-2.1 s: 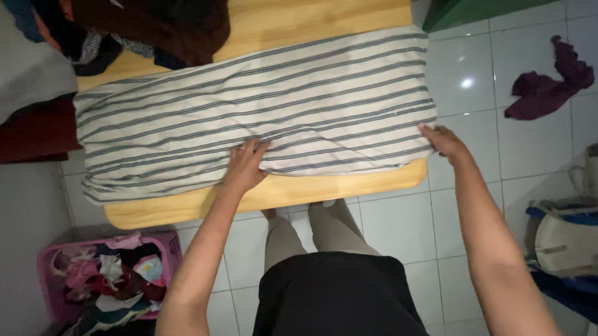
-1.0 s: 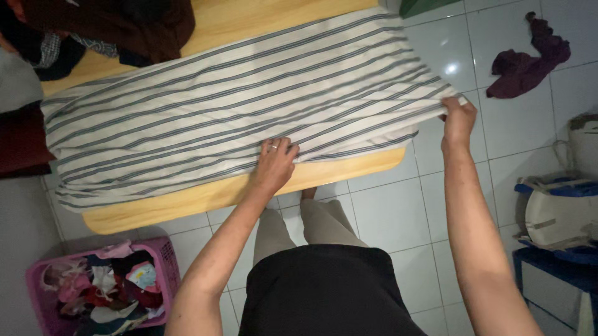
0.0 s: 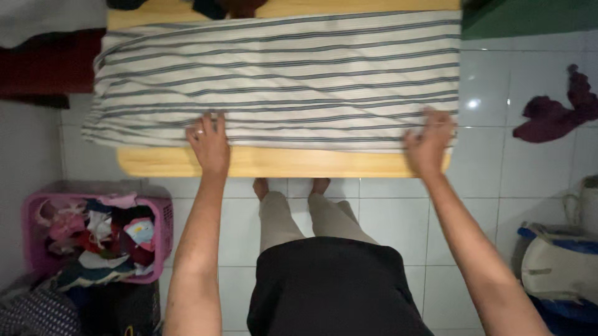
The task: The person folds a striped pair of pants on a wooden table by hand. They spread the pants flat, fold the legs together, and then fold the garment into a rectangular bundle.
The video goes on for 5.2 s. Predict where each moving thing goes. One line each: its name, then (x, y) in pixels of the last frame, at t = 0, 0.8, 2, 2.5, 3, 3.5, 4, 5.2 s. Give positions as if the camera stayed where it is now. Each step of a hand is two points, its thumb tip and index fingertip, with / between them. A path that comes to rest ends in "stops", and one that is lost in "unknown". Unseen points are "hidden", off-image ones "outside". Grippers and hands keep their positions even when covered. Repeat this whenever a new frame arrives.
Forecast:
white striped pants: (278, 84) (274, 80) (278, 86) (282, 91) (255, 99) (255, 98) (289, 106) (260, 111)
left hand: (220, 137)/(220, 112) (214, 155)/(221, 141) (149, 158)/(151, 146) (128, 113)/(129, 119) (103, 79)/(117, 77) (115, 101)/(95, 81) (176, 97)/(169, 75) (319, 172)/(327, 151)
right hand: (411, 137)/(426, 114) (302, 124)/(293, 100) (232, 162)/(213, 144) (208, 144)/(204, 135) (199, 125)/(195, 104) (180, 128)/(170, 107) (358, 88)/(371, 76) (418, 67)/(426, 53)

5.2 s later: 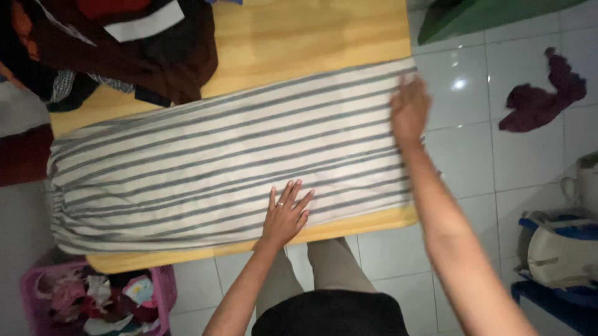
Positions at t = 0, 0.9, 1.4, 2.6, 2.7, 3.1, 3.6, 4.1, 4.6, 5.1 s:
white striped pants: (238, 163) (239, 150) (227, 152) (221, 157) (217, 156) (215, 159) (212, 159) (211, 156) (220, 152) (222, 151)
left hand: (308, 213)/(313, 192) (335, 205)/(346, 197) (294, 143)/(311, 140) (286, 171)/(268, 142) (277, 178)/(260, 153) (282, 161)/(265, 141) (252, 192)/(230, 165) (245, 177)/(231, 165) (350, 137)/(330, 105) (329, 156)/(321, 137)
right hand: (390, 96)/(397, 80) (423, 162)/(424, 165) (343, 179)/(335, 146) (350, 169)/(359, 148) (349, 169)/(360, 148) (349, 169)/(363, 147) (334, 168)/(350, 144) (303, 180)/(306, 154) (329, 185)/(344, 165) (383, 198)/(375, 168)

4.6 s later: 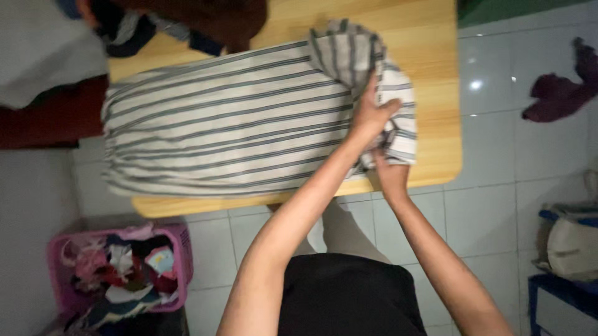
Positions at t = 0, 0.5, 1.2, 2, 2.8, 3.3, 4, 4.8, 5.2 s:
white striped pants: (266, 117) (267, 116) (283, 122) (263, 123) (235, 125) (237, 121) (233, 120) (280, 111) (279, 111)
left hand: (400, 100)/(380, 69) (367, 127)/(360, 108) (380, 127)/(348, 106) (353, 108)/(351, 96) (258, 144)/(242, 123) (256, 162)/(234, 131) (173, 170)/(138, 180) (294, 186)/(300, 165) (267, 189)/(270, 172)
right hand: (373, 151)/(389, 131) (426, 165)/(423, 133) (422, 177)/(424, 148) (376, 131)/(372, 96) (300, 174)/(297, 163) (296, 194)/(297, 160) (266, 177)/(260, 156) (363, 123)/(352, 118) (334, 140)/(339, 135)

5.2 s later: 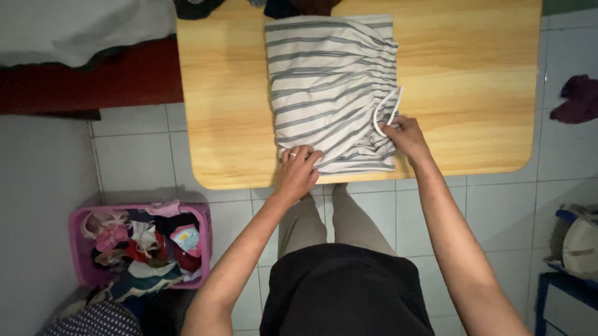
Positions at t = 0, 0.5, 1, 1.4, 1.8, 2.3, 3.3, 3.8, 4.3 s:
white striped pants: (333, 93) (336, 90) (331, 88) (329, 88) (333, 89) (331, 96) (381, 83) (417, 6) outside
left hand: (314, 171)/(321, 153) (304, 170)/(312, 160) (304, 172)/(317, 160) (302, 174)/(317, 160) (288, 171)/(288, 153) (288, 184)/(289, 179) (341, 95)/(333, 83) (369, 23)/(356, 8) outside
right hand: (382, 128)/(386, 125) (401, 128)/(398, 125) (372, 111)/(385, 113) (387, 105)/(376, 106) (391, 115)/(401, 105) (385, 142)/(376, 130) (422, 99)/(427, 92) (462, 22)/(472, 0) (445, 14)/outside

